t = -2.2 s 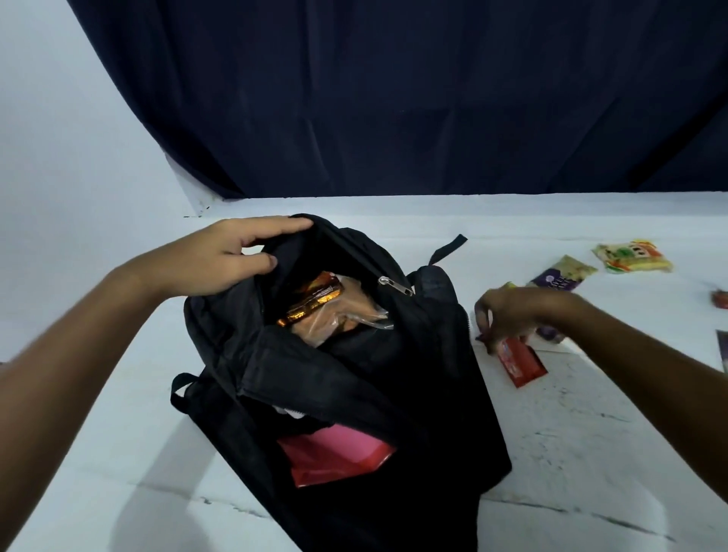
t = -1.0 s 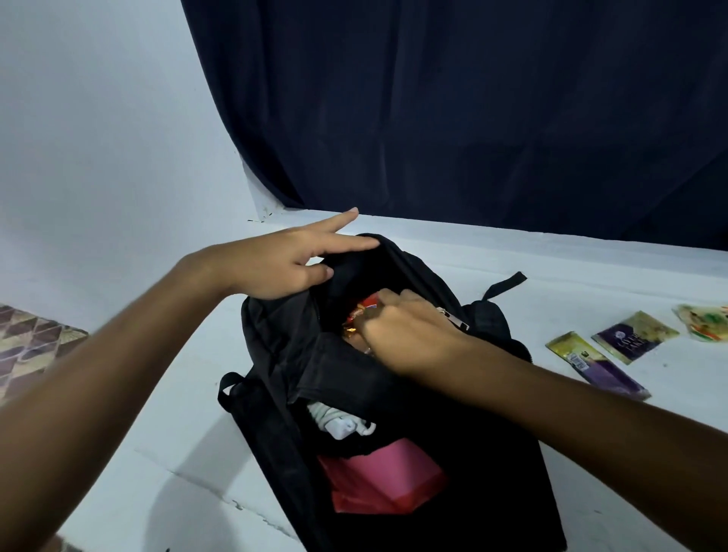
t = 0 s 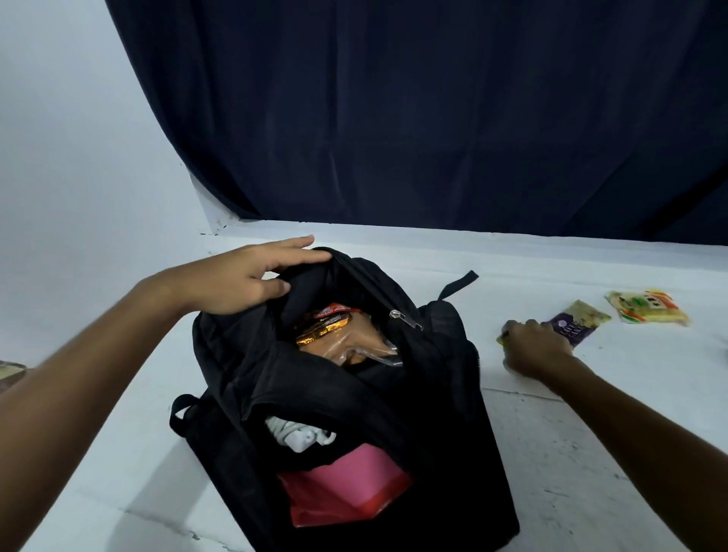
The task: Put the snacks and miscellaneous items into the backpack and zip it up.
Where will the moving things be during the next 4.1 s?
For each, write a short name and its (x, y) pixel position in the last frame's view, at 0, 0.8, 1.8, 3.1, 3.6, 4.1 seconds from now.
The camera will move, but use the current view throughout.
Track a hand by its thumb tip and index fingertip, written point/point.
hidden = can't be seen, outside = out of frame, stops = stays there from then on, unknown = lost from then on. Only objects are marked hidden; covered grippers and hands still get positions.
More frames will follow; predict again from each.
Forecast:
black backpack: (353, 415) (349, 411) (361, 424) (370, 437) stops
long purple and yellow sachet: (507, 339) (299, 329) (320, 322) hidden hidden hidden
purple and gold sachet: (577, 322) (577, 322) (577, 322) (363, 364) (323, 353) (315, 347)
left hand: (285, 285)/(333, 256) (282, 279)/(331, 254) (285, 282)/(339, 256) (277, 283)/(328, 249) stops
right hand: (513, 350)/(512, 332) (321, 325)/(313, 323) (484, 283)/(469, 273) (375, 334)/(361, 335) (356, 353)/(344, 337) (339, 362)/(326, 322)

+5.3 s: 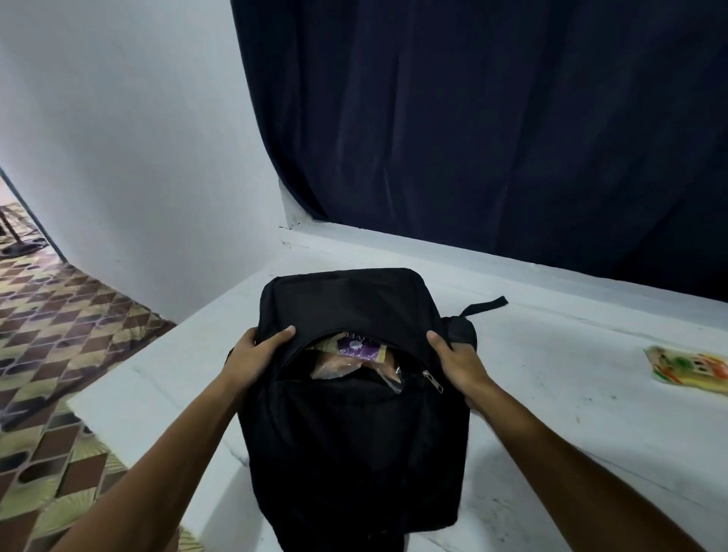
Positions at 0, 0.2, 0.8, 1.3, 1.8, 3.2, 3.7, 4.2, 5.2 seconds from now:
black backpack: (355, 404) (391, 407) (491, 434) (515, 454) (514, 455) (481, 417) (497, 397) (510, 395) (488, 400)
long purple and yellow sachet: outside outside outside outside outside (508, 321) (537, 304) stops
yellow and orange snack pack: (690, 369) (690, 369) (690, 369) (690, 369) (690, 369) (690, 369) (690, 369) (692, 366) (493, 313)
left hand: (299, 324)/(281, 330) (335, 325)/(316, 325) (437, 340)/(408, 340) (524, 423)/(510, 417) (483, 369)/(535, 358) (468, 265)/(527, 267) (471, 255)/(530, 257) (465, 259)/(516, 257) (466, 259)/(523, 262)
right hand: (428, 330)/(424, 353) (470, 336)/(464, 355) (597, 371)/(599, 412) outside outside (490, 354)/(509, 349) (665, 291)/(638, 293) (679, 384)/(663, 355) (518, 328)/(502, 308)

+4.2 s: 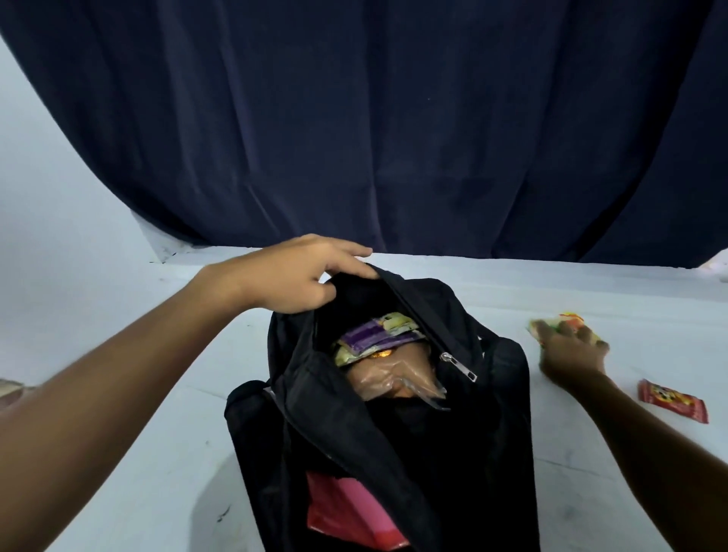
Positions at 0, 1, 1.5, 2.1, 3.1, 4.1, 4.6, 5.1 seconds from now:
black backpack: (392, 427) (372, 438) (375, 435) (387, 443) (381, 455) (389, 460) (391, 456) (388, 463)
yellow and orange snack pack: (564, 330) (358, 342) (341, 345) (357, 351) stops
small red candy packet: (672, 401) (672, 401) (672, 401) (690, 409) (383, 342) (406, 354) stops
yellow and orange snack pack: outside outside outside outside outside outside outside (659, 394)
left hand: (325, 282)/(378, 269) (326, 282)/(385, 274) (328, 280)/(385, 272) (338, 287)/(388, 281) (334, 299)/(387, 284) (354, 301)/(391, 288) (348, 304)/(389, 290) (350, 307)/(390, 293)
right hand: (557, 350)/(542, 324) (383, 355)/(366, 333) (359, 369)/(340, 357) (637, 416)/(640, 396) (409, 424)/(402, 403) outside outside (665, 416)/(650, 412)

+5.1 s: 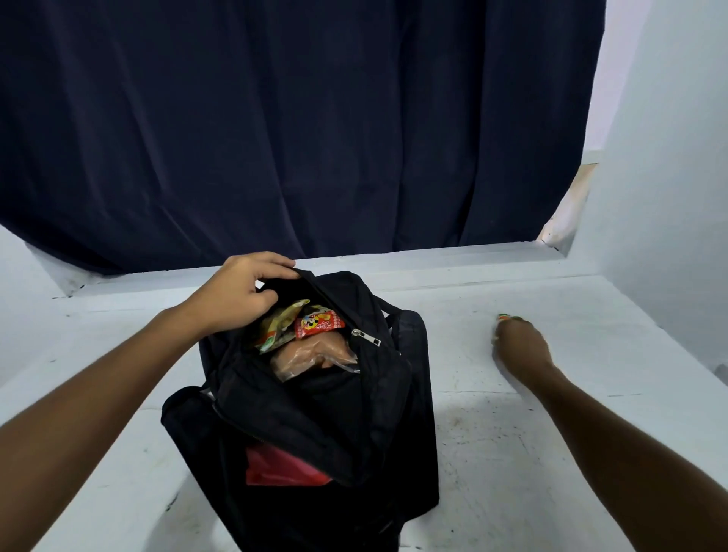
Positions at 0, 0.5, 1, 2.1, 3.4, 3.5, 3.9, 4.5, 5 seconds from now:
black backpack: (313, 407) (314, 405) (311, 404) (322, 419) (322, 421) (322, 419) (316, 420) (307, 416) (306, 424)
yellow and orange snack pack: (504, 324) (299, 322) (291, 311) hidden (342, 353) (342, 353) hidden hidden hidden
left hand: (267, 290)/(298, 275) (268, 296)/(301, 277) (253, 293)/(300, 272) (301, 415)/(279, 340) (367, 407)/(367, 395) (363, 401)/(366, 386) (338, 356)/(354, 336) (367, 342)/(349, 341) (349, 342)/(346, 363)
right hand: (513, 341)/(505, 341) (326, 310)/(312, 304) (303, 338)/(307, 318) (353, 405)/(353, 335) (387, 366)/(383, 361) (382, 355)/(378, 350) (362, 338)/(359, 332) (360, 329)/(365, 322) (353, 385)/(340, 364)

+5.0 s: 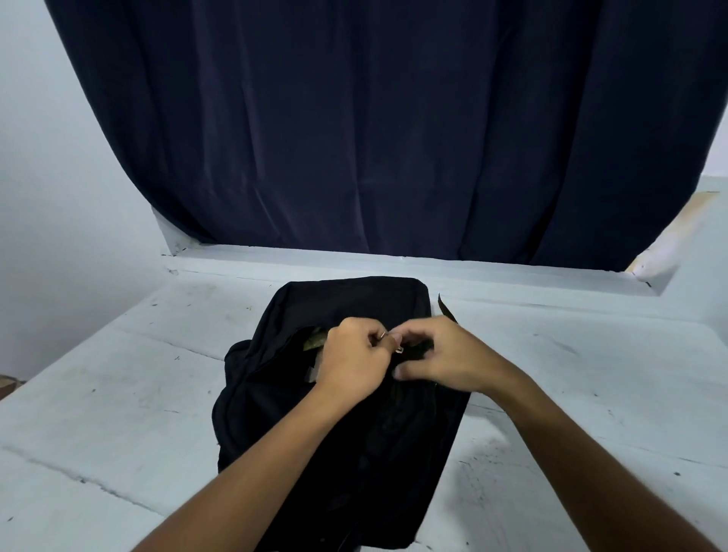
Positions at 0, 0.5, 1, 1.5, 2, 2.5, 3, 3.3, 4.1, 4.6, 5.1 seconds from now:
black backpack: (344, 398) (344, 405) (337, 404) (343, 401) (340, 408) (340, 401) (340, 391) (328, 394) (321, 405) stops
left hand: (396, 333)/(389, 352) (385, 366)/(390, 372) (399, 366)/(398, 382) (305, 366)/(289, 386) (247, 382)/(243, 356) (443, 406)/(463, 375) (442, 427)/(458, 398) (437, 441)/(455, 408) (405, 510)/(439, 517) (406, 498)/(432, 506) (400, 524)/(384, 518)
right hand: (392, 373)/(383, 351) (389, 377)/(392, 367) (409, 383)/(415, 374) (427, 375)/(433, 371) (454, 373)/(445, 367) (462, 415)/(452, 415) (453, 499)/(450, 522) (416, 544)/outside outside (418, 527)/(413, 534) (422, 524)/(412, 531)

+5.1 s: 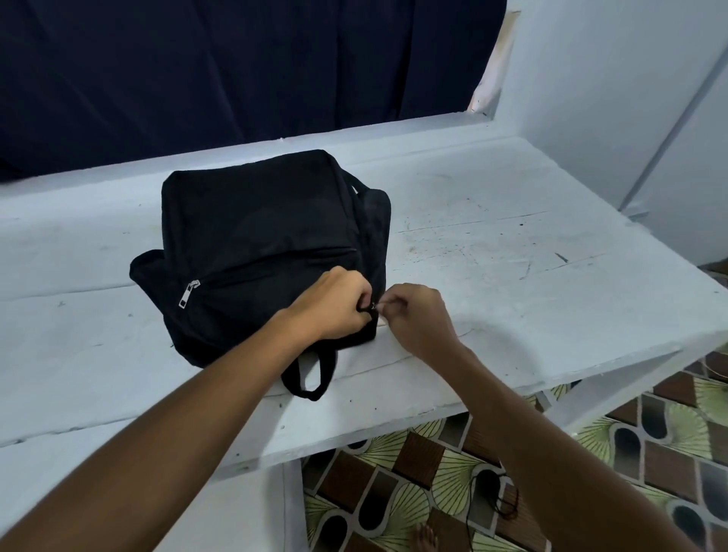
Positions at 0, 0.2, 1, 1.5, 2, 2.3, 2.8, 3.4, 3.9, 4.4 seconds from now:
black backpack: (271, 256) (271, 255) (271, 258) (261, 266) (255, 268) (252, 267) (257, 271) (265, 272) (261, 276) (274, 269)
left hand: (369, 313)/(356, 313) (369, 314)/(353, 314) (364, 287)/(392, 288) (276, 381)/(275, 360) (263, 365)/(264, 364) (248, 368)/(247, 378) (165, 373)/(157, 381) (134, 300)/(139, 306) (173, 338)/(176, 286) (213, 367)/(219, 338)
right hand: (384, 308)/(379, 314) (404, 283)/(397, 289) (302, 379)/(306, 401) (273, 361)/(273, 380) (279, 371)/(271, 351) (286, 367)/(285, 366) (280, 379)/(271, 355) (277, 395)/(266, 383) (295, 385)/(268, 375) (377, 335)/(350, 314)

